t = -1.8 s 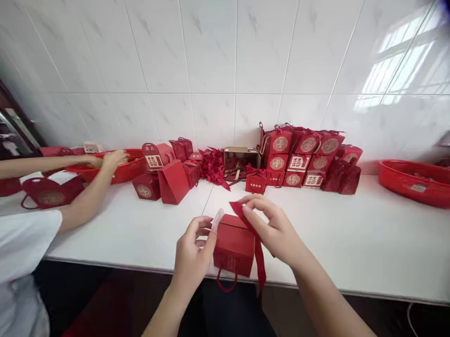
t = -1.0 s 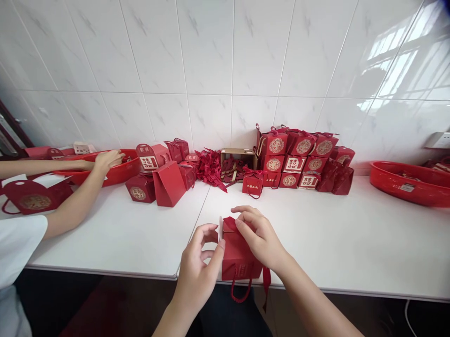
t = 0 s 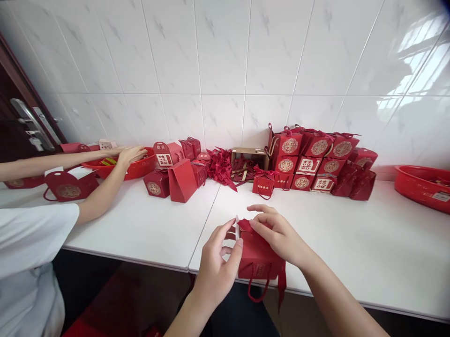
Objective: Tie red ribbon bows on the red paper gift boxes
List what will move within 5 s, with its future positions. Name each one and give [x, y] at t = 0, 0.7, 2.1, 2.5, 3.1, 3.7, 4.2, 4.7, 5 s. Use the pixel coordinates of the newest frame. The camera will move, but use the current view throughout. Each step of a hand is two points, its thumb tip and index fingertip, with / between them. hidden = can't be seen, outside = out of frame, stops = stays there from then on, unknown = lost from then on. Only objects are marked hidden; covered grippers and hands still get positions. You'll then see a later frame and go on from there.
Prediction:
red satin ribbon: [281, 271] [282, 271] [261, 228] [261, 232] [259, 237] [260, 237] [267, 232] stops
left hand: [241, 239]/[238, 219] [243, 241]/[239, 221] [244, 222]/[237, 234] [256, 228]/[241, 235] [242, 232]/[230, 246] [242, 230]/[226, 242] [222, 224]/[219, 225] [235, 254]/[239, 264] [232, 254]/[234, 270]
right hand: [251, 221]/[254, 238] [248, 224]/[254, 243] [275, 228]/[287, 245] [264, 227]/[271, 240] [276, 239]/[285, 247] [280, 237]/[291, 253] [304, 232]/[306, 240] [278, 250]/[277, 267] [284, 245]/[283, 269]

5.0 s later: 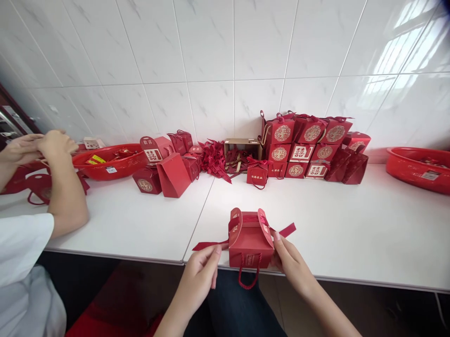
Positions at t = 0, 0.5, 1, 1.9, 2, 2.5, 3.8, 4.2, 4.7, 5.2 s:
red satin ribbon: [260, 221] [239, 223] [253, 220] [278, 208] [282, 203] [282, 208] [257, 209] [253, 228] stops
left hand: [222, 246]/[226, 261] [229, 245]/[236, 254] [206, 239]/[203, 235] [242, 145]/[245, 152] [250, 143]/[254, 151] [258, 153]/[263, 170] [203, 220]/[207, 202] [175, 262]/[178, 249] [221, 232]/[220, 224] [240, 228]/[244, 218]
right hand: [274, 234]/[274, 256] [279, 235]/[282, 268] [304, 222]/[293, 216] [301, 154]/[290, 159] [299, 148]/[287, 158] [288, 153]/[278, 159] [319, 212]/[311, 208] [326, 242]/[324, 245] [292, 231]/[280, 215] [266, 241]/[266, 220]

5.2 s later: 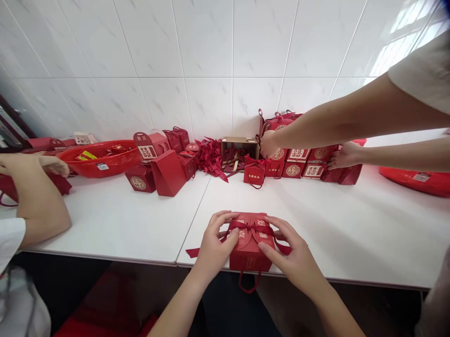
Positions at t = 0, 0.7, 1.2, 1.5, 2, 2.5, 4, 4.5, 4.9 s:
red gift box with rounded flaps and cord handle: [250, 242] [252, 243] [265, 272] [263, 270] [258, 264] [255, 264] [249, 259] stops
red satin ribbon: [250, 226] [251, 230] [261, 233] [258, 236] [259, 232] [255, 240] [249, 240] stops
left hand: [237, 228]/[241, 217] [218, 217]/[217, 224] [254, 244]/[255, 253] [257, 244]/[264, 247] [245, 242]/[264, 236] [253, 242]/[254, 245] [244, 227]/[224, 233] [250, 253]/[244, 224] [240, 221]/[232, 235]
right hand: [263, 242]/[263, 220] [284, 241]/[300, 255] [265, 230]/[266, 242] [259, 235]/[258, 245] [259, 240]/[260, 242] [265, 244]/[261, 244] [282, 256]/[280, 259] [278, 248]/[280, 251] [279, 257]/[287, 263]

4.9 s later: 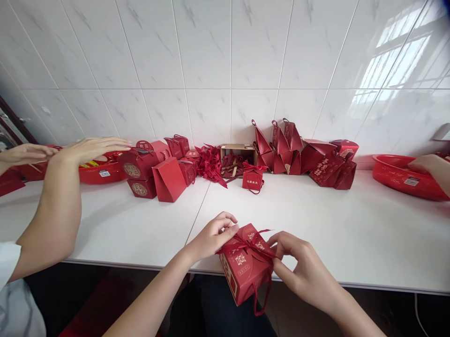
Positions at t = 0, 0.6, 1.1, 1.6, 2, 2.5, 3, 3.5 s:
red gift box with rounded flaps and cord handle: [246, 264] [248, 263] [274, 229] [281, 178] stops
red satin ribbon: [248, 245] [248, 245] [275, 216] [282, 168] stops
small red gift box with tied bow: [252, 180] [252, 180] [252, 180] [252, 180] [254, 174] [260, 171] [275, 172] [273, 174]
left hand: [239, 225]/[231, 239] [238, 234]/[237, 233] [231, 238]/[226, 219] [232, 245]/[234, 234] [232, 245]/[233, 232] [231, 245]/[233, 233] [231, 248]/[233, 234] [231, 251]/[233, 237]
right hand: [277, 259]/[284, 264] [271, 265]/[270, 237] [281, 236]/[293, 199] [291, 219]/[287, 212] [253, 197]/[247, 183] [250, 186]/[248, 176] [252, 190]/[254, 177] [225, 191]/[221, 191]

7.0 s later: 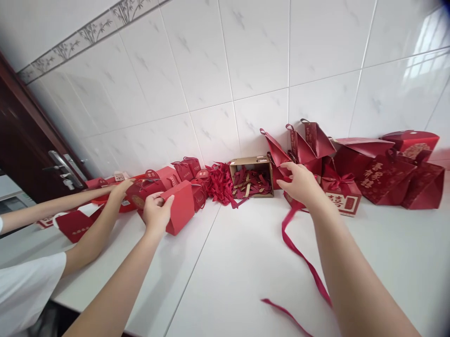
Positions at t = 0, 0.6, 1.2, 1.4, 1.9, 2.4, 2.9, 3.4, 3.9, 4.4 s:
plain red triangular gift box: [179, 208] [226, 205] [221, 219] [222, 220] [223, 218] [223, 219] [223, 219] [230, 223] [236, 222] [242, 238]
short dark red handle strap: hidden hidden hidden hidden hidden hidden [257, 195] [271, 192] [273, 226] [270, 275]
left hand: [174, 195]/[164, 192] [222, 204]/[206, 191] [211, 203]/[211, 207] [212, 204]/[212, 207] [213, 203]/[212, 208] [213, 202]/[213, 206] [213, 202]/[212, 205] [220, 205]/[220, 207] [229, 218]/[229, 216] [262, 258]/[277, 260]
right hand: [280, 180]/[281, 166] [235, 204]/[234, 193] [234, 197]/[227, 205] [250, 197]/[247, 202] [261, 189]/[260, 183] [257, 186]/[257, 184] [260, 188]/[260, 188] [282, 194]/[285, 193] [295, 232]/[285, 235] [283, 269]/[263, 275]

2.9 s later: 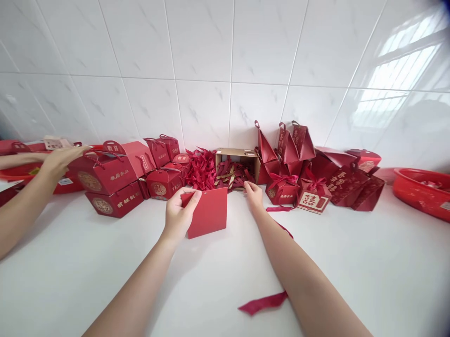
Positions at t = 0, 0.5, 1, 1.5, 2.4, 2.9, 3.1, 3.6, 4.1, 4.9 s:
plain red triangular gift box: [208, 213] [216, 217] [227, 217] [233, 235] [235, 229] [247, 227] [264, 259] [272, 265] [277, 276] hidden
short dark red handle strap: [240, 189] [262, 188] [268, 222] [268, 274] [263, 266] [259, 255] [276, 248] [270, 247] [282, 254] hidden
left hand: [200, 192]/[197, 195] [209, 197]/[207, 199] [221, 212]/[223, 210] [256, 256]/[274, 258] [253, 249]/[264, 259] [246, 235]/[264, 230] [252, 220]/[252, 207] [261, 234]/[259, 237] [269, 254]/[272, 254] unknown
right hand: [245, 183]/[243, 182] [275, 190]/[275, 190] [289, 229]/[282, 231] [279, 266]/[263, 276] [274, 259]/[262, 267] [269, 253]/[260, 259] [281, 242]/[274, 247] [276, 245]/[275, 244] [286, 257]/[285, 256] unknown

